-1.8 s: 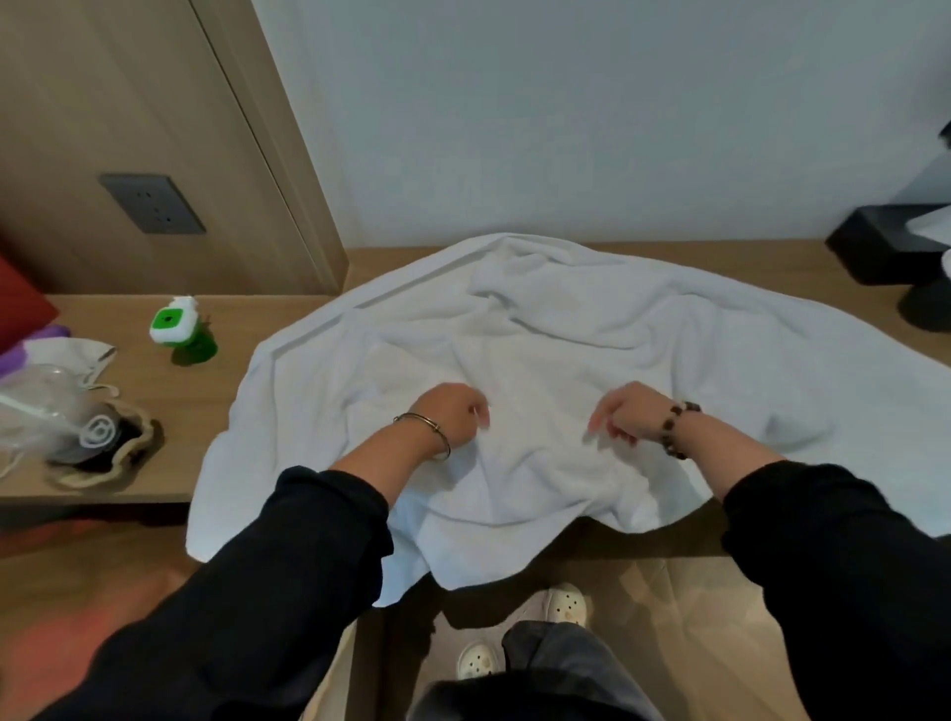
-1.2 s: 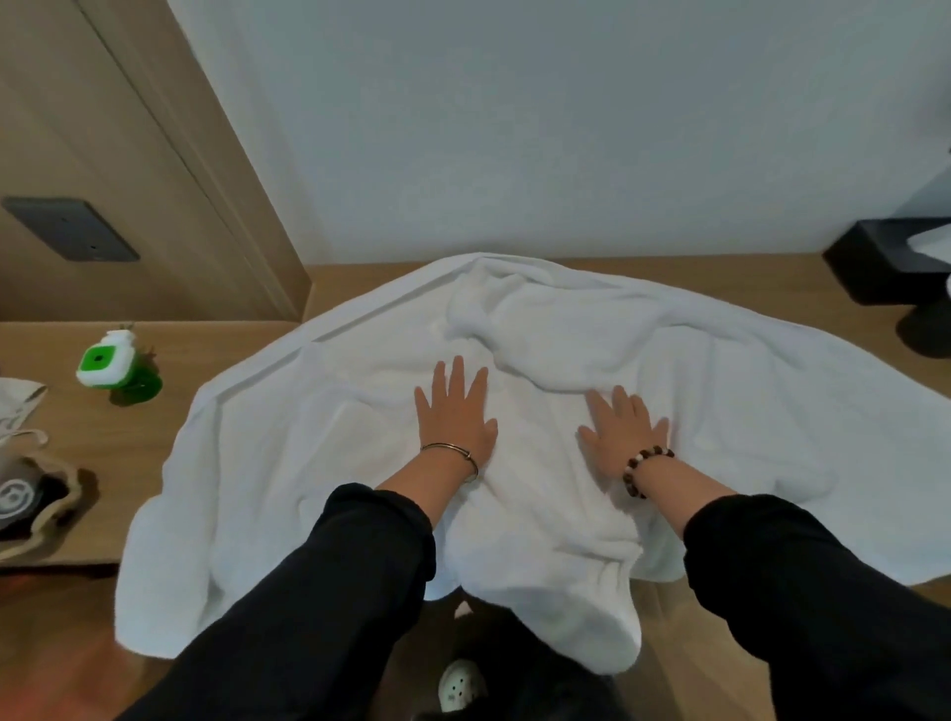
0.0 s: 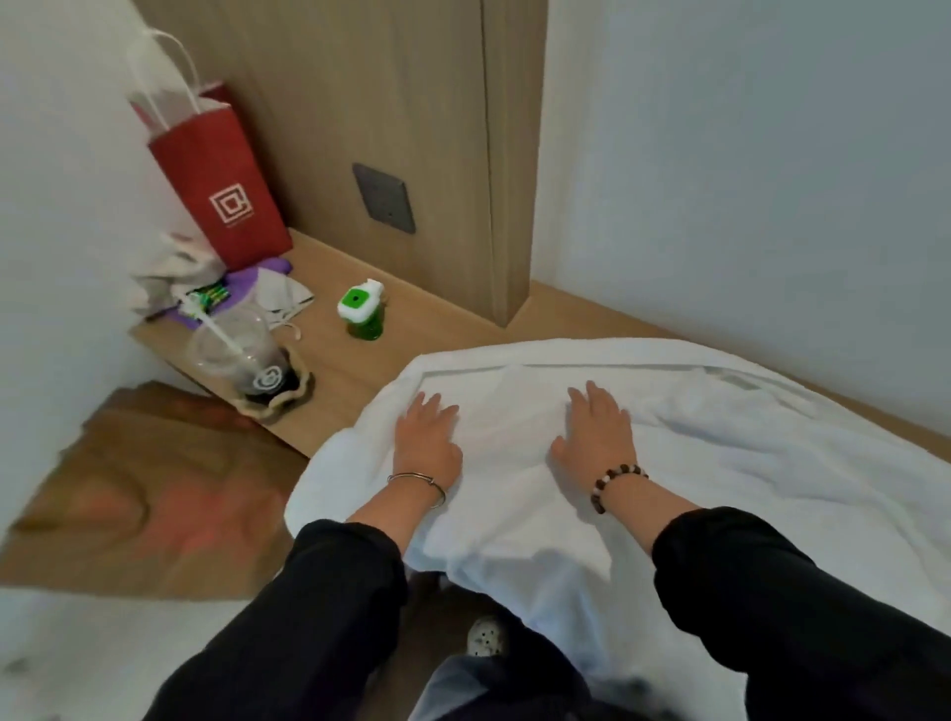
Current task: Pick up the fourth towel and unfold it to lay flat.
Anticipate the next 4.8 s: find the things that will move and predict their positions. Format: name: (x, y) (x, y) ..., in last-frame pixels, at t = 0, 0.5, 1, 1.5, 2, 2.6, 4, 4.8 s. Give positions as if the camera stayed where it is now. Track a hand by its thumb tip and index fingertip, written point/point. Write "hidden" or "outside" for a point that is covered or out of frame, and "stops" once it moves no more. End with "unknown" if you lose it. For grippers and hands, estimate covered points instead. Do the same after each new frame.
white towel: (624, 498) (552, 439) (543, 436) (518, 477) (554, 447) (817, 610) (792, 598) outside
left hand: (448, 436)/(454, 396) (382, 436)/(357, 425) (385, 386)/(379, 388) (481, 318)/(463, 307) (516, 223)/(511, 229) outside/(925, 382) (862, 526)/(855, 479) unknown
right hand: (558, 431)/(575, 383) (471, 453)/(480, 397) (480, 454)/(484, 399) (534, 315)/(538, 320) (722, 239)/(713, 244) outside outside unknown

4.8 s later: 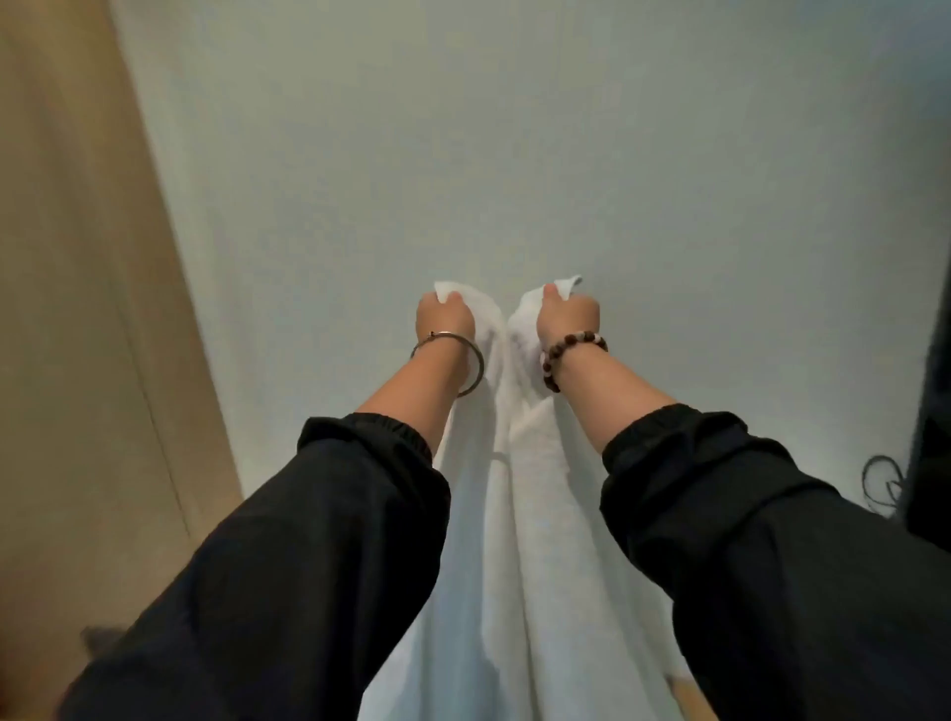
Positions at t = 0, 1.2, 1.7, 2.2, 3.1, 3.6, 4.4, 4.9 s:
white towel: (520, 550) outside outside outside outside outside (418, 410) (399, 400)
left hand: (445, 296)/(444, 295) (455, 567)/(471, 552) (453, 599)/(469, 611) (461, 631)/(463, 647) (445, 650)/(454, 653) (408, 589)/(410, 596) (263, 193)/(283, 188) (185, 192)/(211, 181)
right hand: (554, 283)/(544, 311) (500, 543)/(500, 573) (483, 594)/(476, 581) (461, 628)/(469, 631) (465, 658)/(455, 636) (438, 586)/(471, 594) (469, 74)/(446, 79) (412, 104)/(389, 88)

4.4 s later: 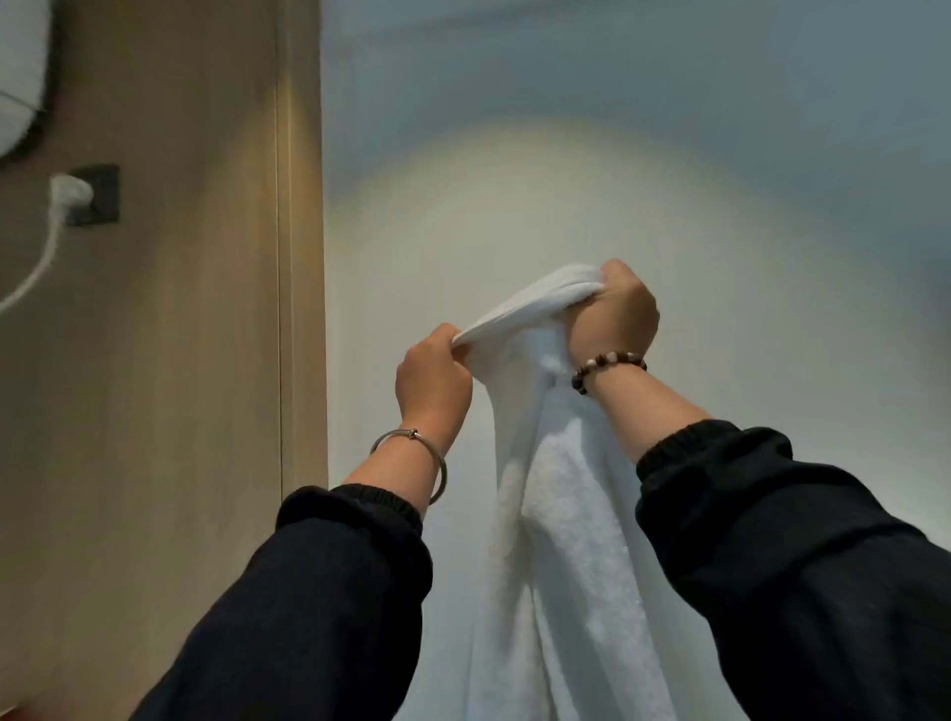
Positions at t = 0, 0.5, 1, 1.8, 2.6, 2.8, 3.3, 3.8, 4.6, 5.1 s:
white towel: (562, 550) (544, 539) (549, 587) outside outside outside outside outside outside outside
left hand: (440, 360)/(457, 357) (382, 357)/(404, 351) (414, 370)/(432, 373) (463, 528)/(460, 560) (530, 583)/(514, 617) (531, 587)/(510, 628) (551, 625)/(553, 623) (558, 671)/(539, 678) outside/(523, 679) (566, 663)/(565, 688)
right hand: (609, 291)/(598, 296) (570, 310)/(555, 300) (539, 357)/(528, 355) (523, 601)/(521, 554) (554, 579)/(558, 598) (543, 592)/(546, 596) (547, 593)/(554, 599) (567, 586)/(576, 600) (591, 578)/(592, 588) (556, 618)/(561, 612)

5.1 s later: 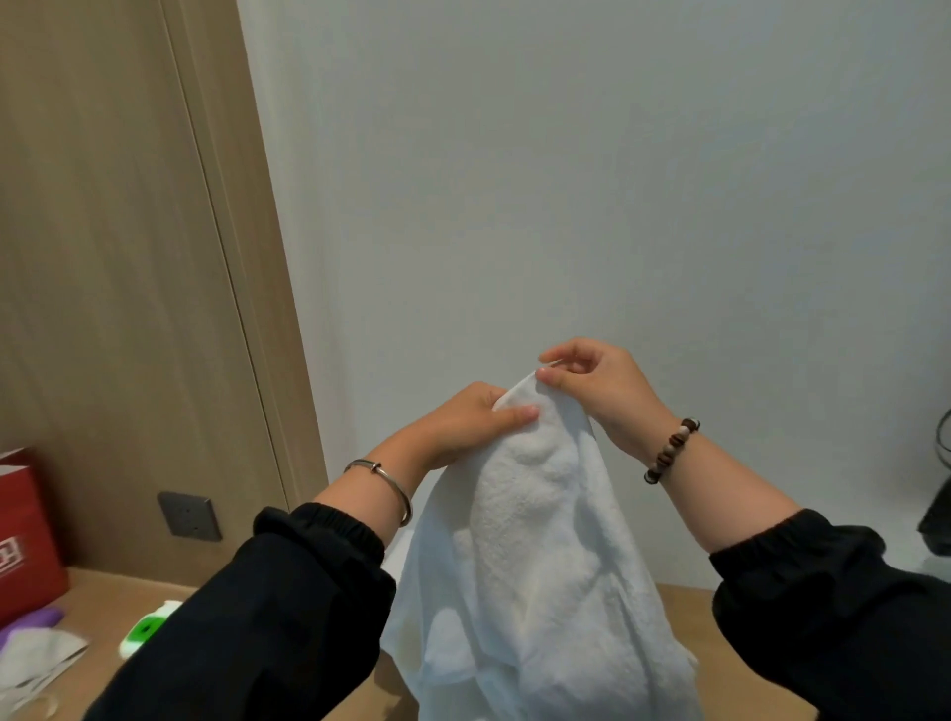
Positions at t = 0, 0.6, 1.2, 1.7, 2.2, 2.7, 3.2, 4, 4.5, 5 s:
white towel: (535, 580) (526, 587) (521, 578) (506, 520) (525, 638) (535, 672) (522, 675) (523, 658) (523, 663) (528, 664)
left hand: (540, 410)/(537, 431) (495, 379)/(488, 403) (405, 358)/(406, 381) (391, 318)/(380, 330) (427, 467)/(420, 466) (479, 582)/(507, 516) (451, 539)/(468, 536) (413, 525)/(415, 549) (417, 543)/(426, 544) (406, 555)/(409, 555)
right hand: (534, 371)/(540, 365) (504, 422)/(516, 424) (583, 485)/(612, 495) (553, 392)/(571, 406) (550, 567)/(545, 554) (533, 549)/(534, 543) (577, 614)/(590, 604) (682, 588)/(677, 604) (628, 612)/(626, 605) (696, 542)/(688, 543)

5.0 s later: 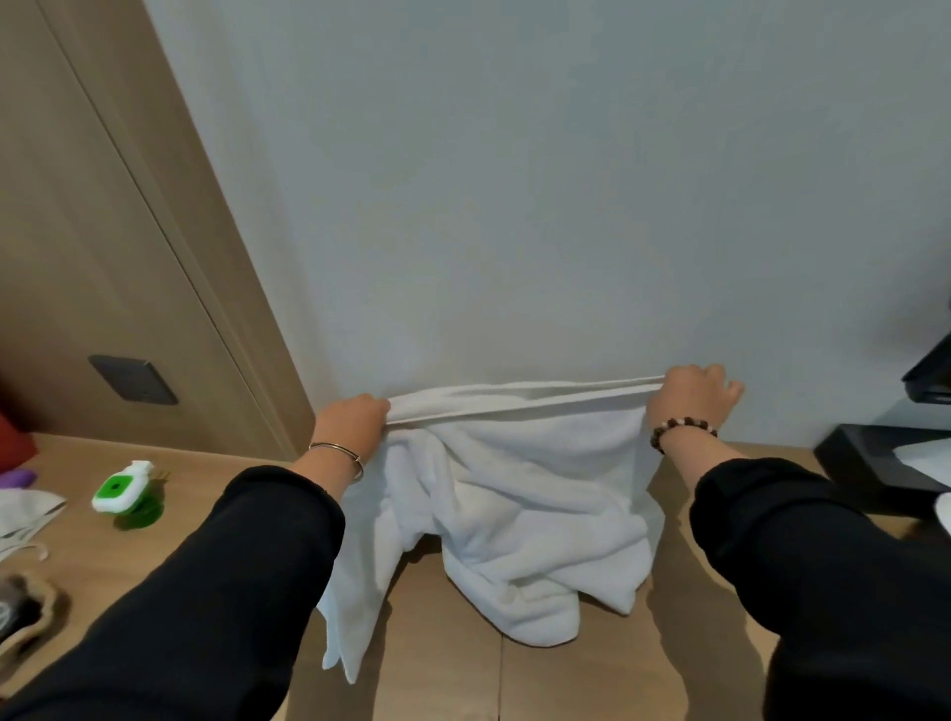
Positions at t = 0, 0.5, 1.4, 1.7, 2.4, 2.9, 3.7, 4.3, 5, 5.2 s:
white towel: (498, 505) (487, 506) (468, 533) (420, 643) outside outside (498, 584) (472, 588) (472, 605) (477, 612)
left hand: (373, 413)/(377, 413) (415, 401)/(419, 399) (387, 542)/(400, 501) (347, 658)/(346, 659) outside outside (359, 347)/(340, 364) (479, 520)/(473, 483) (527, 519)/(524, 483) (534, 522)/(530, 486)
right hand: (675, 394)/(667, 395) (485, 439)/(478, 372) (491, 503)/(484, 508) (469, 602)/(481, 619) outside outside (661, 394)/(651, 396) (544, 504)/(545, 475) (680, 532)/(713, 551) (693, 519)/(698, 529)

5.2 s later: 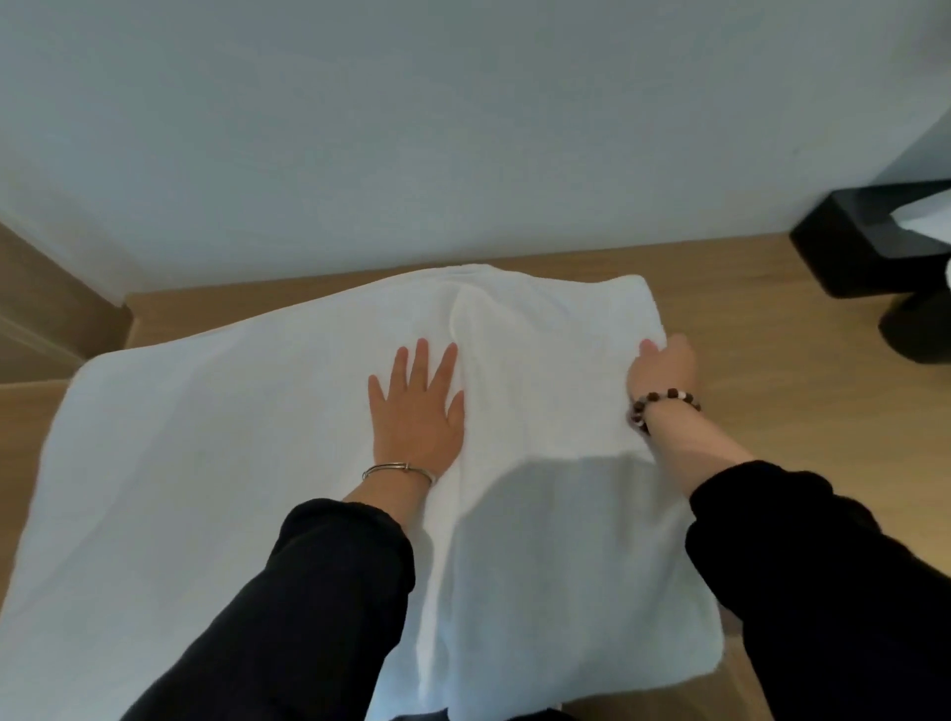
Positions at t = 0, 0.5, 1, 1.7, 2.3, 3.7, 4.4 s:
white towel: (409, 498) (432, 476) (432, 477) (449, 458) (462, 444) (471, 456) (458, 473)
left hand: (456, 389)/(446, 342) (466, 388)/(459, 343) (527, 400)/(525, 349) (584, 407)/(547, 363) (586, 432)/(582, 380) (552, 405)/(571, 374) (292, 446)/(281, 403)
right hand: (653, 344)/(659, 353) (656, 282)/(667, 292) (695, 416)/(700, 431) (821, 532)/(807, 555) (845, 512)/(835, 537) (666, 463)/(691, 420) (406, 434)/(407, 384)

